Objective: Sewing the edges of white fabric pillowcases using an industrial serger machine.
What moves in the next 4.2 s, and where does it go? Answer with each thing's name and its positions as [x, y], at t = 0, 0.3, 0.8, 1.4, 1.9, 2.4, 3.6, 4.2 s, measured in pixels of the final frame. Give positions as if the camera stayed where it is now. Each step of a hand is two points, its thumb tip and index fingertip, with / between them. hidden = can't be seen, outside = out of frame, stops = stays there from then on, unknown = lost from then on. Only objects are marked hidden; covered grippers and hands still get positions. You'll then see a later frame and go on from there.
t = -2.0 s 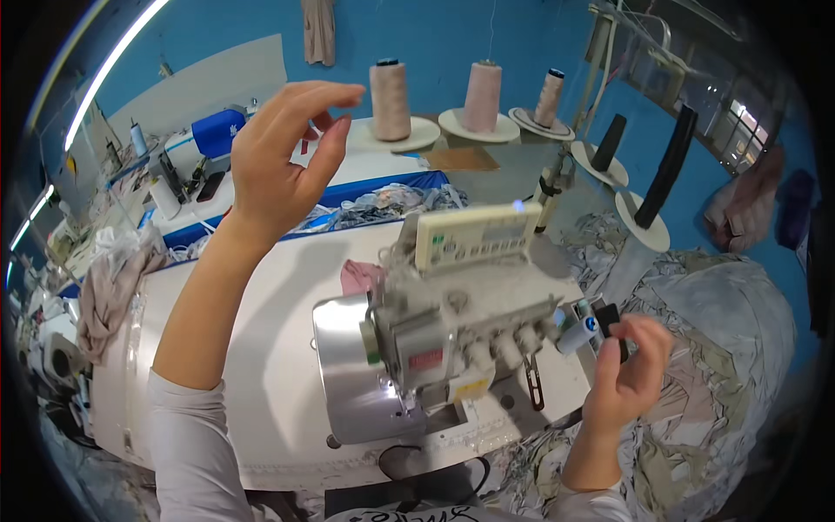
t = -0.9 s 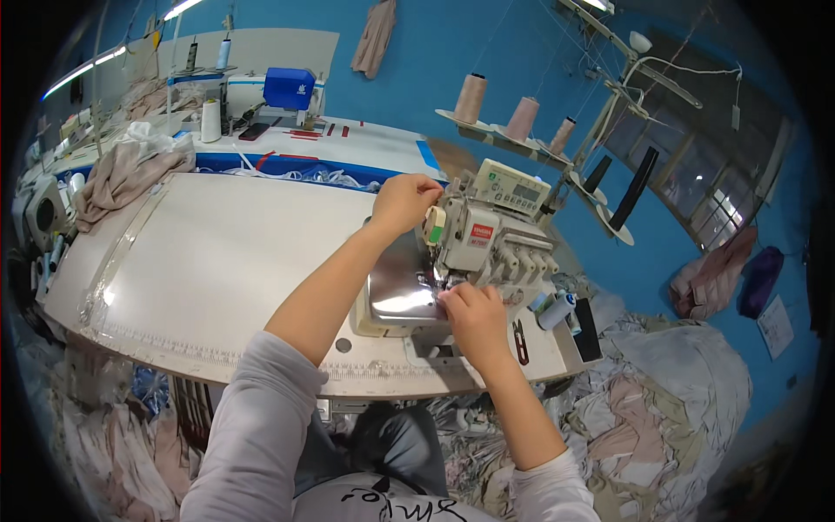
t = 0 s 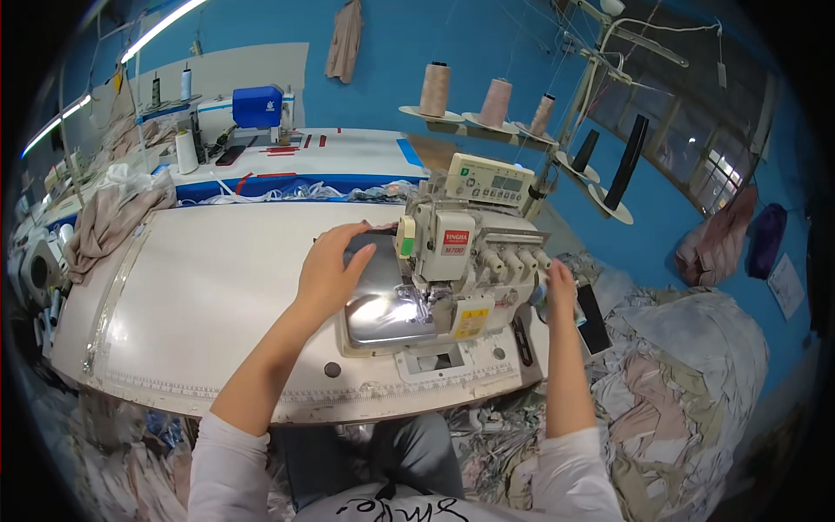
red-handled thread snips: [522, 341] [522, 341] [522, 341] [522, 341] [522, 341] [522, 341] [444, 337] [433, 325]
left hand: [368, 250]/[364, 230] [352, 271]/[358, 264] [362, 283]/[365, 273] [419, 293]/[419, 284] [426, 291]/[418, 289] [418, 297]/[418, 285] stops
right hand: [558, 259]/[553, 255] [527, 265]/[520, 268] [534, 263]/[526, 260] [542, 267]/[537, 262] [545, 268]/[542, 262] [558, 301]/[572, 291] [449, 338]/[456, 317] [435, 323]/[447, 314]

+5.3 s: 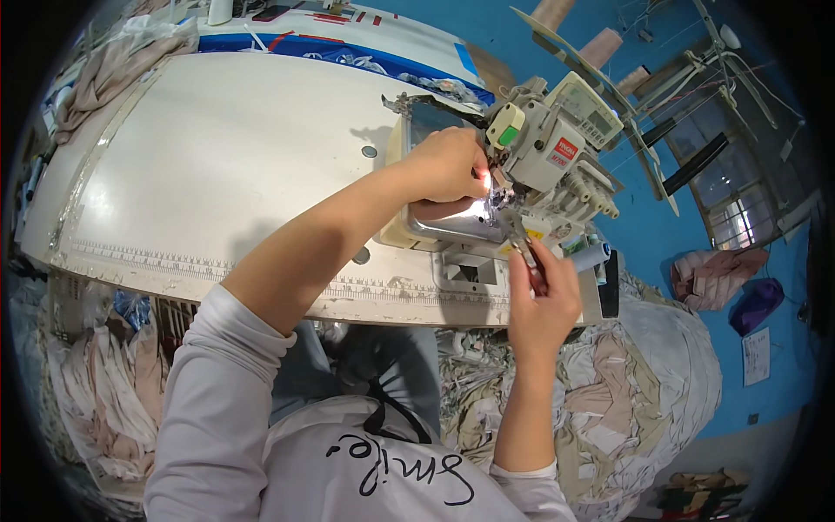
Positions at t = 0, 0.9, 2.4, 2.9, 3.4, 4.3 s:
red-handled thread snips: [526, 253] [558, 274] stops
thin sewing thread: [489, 187] [496, 203] [305, 122] [231, 149] [241, 150] [261, 154]
left hand: [476, 186]/[474, 178] [475, 207]/[477, 206] [135, 95]/[153, 78] unknown
right hand: [519, 260]/[533, 246] [631, 197]/[637, 177] [566, 194]/[595, 166] stops

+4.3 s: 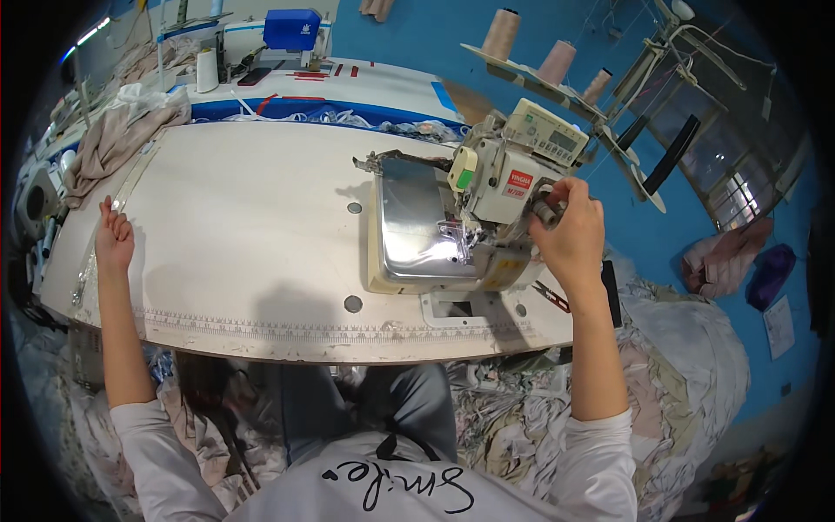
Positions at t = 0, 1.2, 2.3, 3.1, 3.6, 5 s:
thin sewing thread: [261, 217] [470, 226] [464, 219] [470, 226] [465, 219] [448, 208]
left hand: [101, 204]/[109, 194] [468, 228]/[453, 208] [465, 222]/[453, 205] [464, 227]/[447, 208] [465, 218]/[439, 202] [439, 198]/[430, 197]
right hand: [541, 220]/[559, 189] [542, 216]/[558, 190] [541, 217]/[555, 189] [542, 216]/[552, 192] [541, 214]/[550, 193] [481, 316]/[485, 310]

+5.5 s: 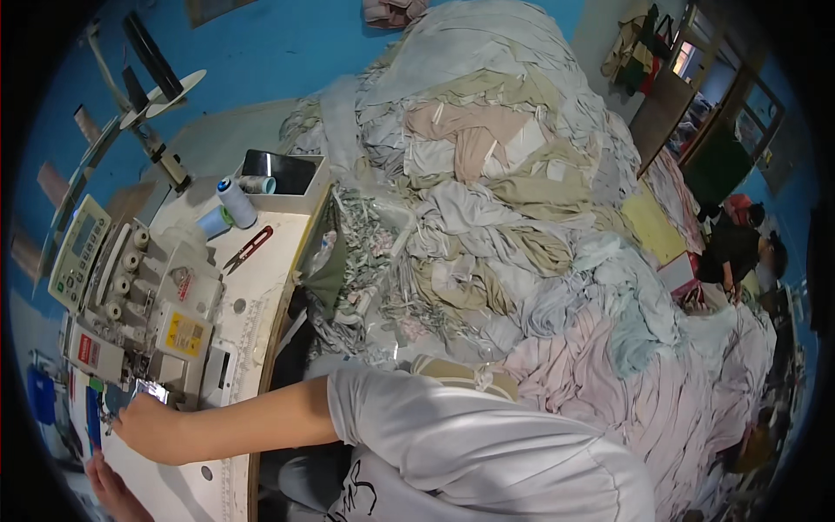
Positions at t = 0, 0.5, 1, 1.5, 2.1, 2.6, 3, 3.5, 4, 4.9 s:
red-handled thread snips: [248, 249] [248, 249] [248, 249] [248, 249] [248, 249] [248, 249] [248, 249] [248, 249] [248, 249] [251, 268]
thin sewing thread: [130, 437] [138, 507] hidden outside outside outside outside [159, 512] [141, 493] [153, 474]
left hand: [94, 458]/[94, 447] [141, 467]/[140, 458] unknown
right hand: [144, 439]/[129, 422] outside [206, 433]/[194, 426] [230, 302]/[213, 292] [156, 470]/[154, 471] [139, 489]/[142, 484] outside outside [200, 385]/[186, 382] [265, 261]/[263, 254]

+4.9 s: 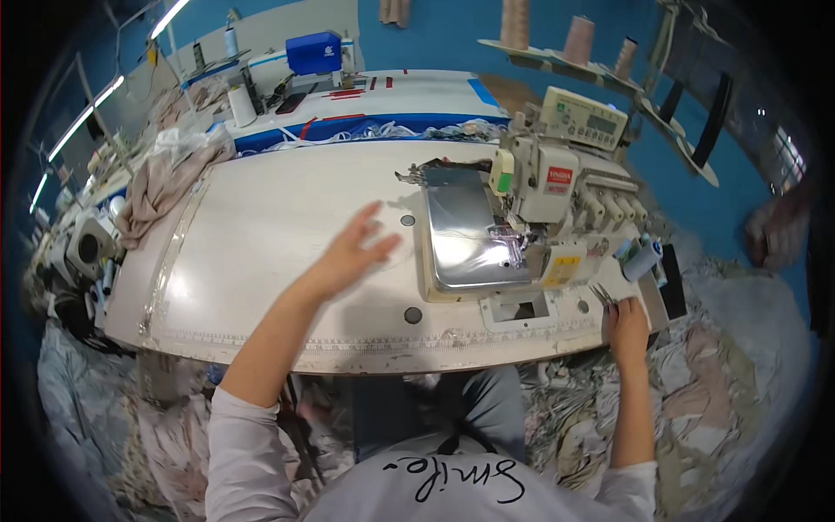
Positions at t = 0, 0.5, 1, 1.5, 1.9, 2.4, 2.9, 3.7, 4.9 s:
red-handled thread snips: [605, 299] [501, 300] [437, 255] [578, 321] [611, 318] stops
thin sewing thread: [398, 253] [410, 259] [408, 258] [333, 270] hidden hidden hidden hidden hidden
left hand: [387, 238]/[373, 207] [384, 257]/[390, 269] [385, 260]/[393, 263] [329, 303]/[327, 298] [529, 455]/[528, 456] [483, 278]/[483, 239] [469, 304]/[474, 239] [440, 194]/[434, 182] [509, 128]/[504, 134]
right hand: [616, 310]/[619, 306] [513, 313]/[506, 307] [453, 270]/[449, 243] [570, 326]/[581, 307] [551, 353]/[500, 330] [719, 356]/[715, 361] [482, 378]/[482, 341] [661, 337]/[665, 322] [512, 255]/[518, 256]

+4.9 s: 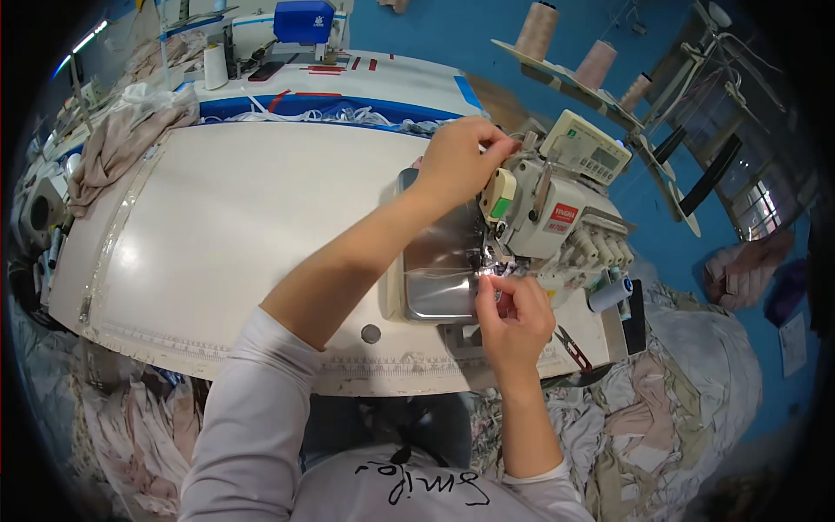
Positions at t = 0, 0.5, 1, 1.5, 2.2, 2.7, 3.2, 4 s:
pink and white fabric piece: [176, 437] [176, 437] [176, 437] [176, 437] [176, 437] [196, 437] [185, 427] [179, 477]
left hand: [509, 142]/[500, 147] [495, 147]/[483, 161] [485, 215]/[481, 185] [215, 465]/[206, 458] [223, 453]/[196, 438] [202, 458]/[196, 453] [187, 445]/[187, 447] [145, 435]/[150, 434]
right hand: [489, 283]/[495, 285] [495, 291]/[501, 291] [612, 258]/[611, 255] [611, 223]/[600, 225] [614, 234]/[604, 229] [596, 245]/[591, 231] [633, 232]/[636, 221] [364, 404]/[371, 394]

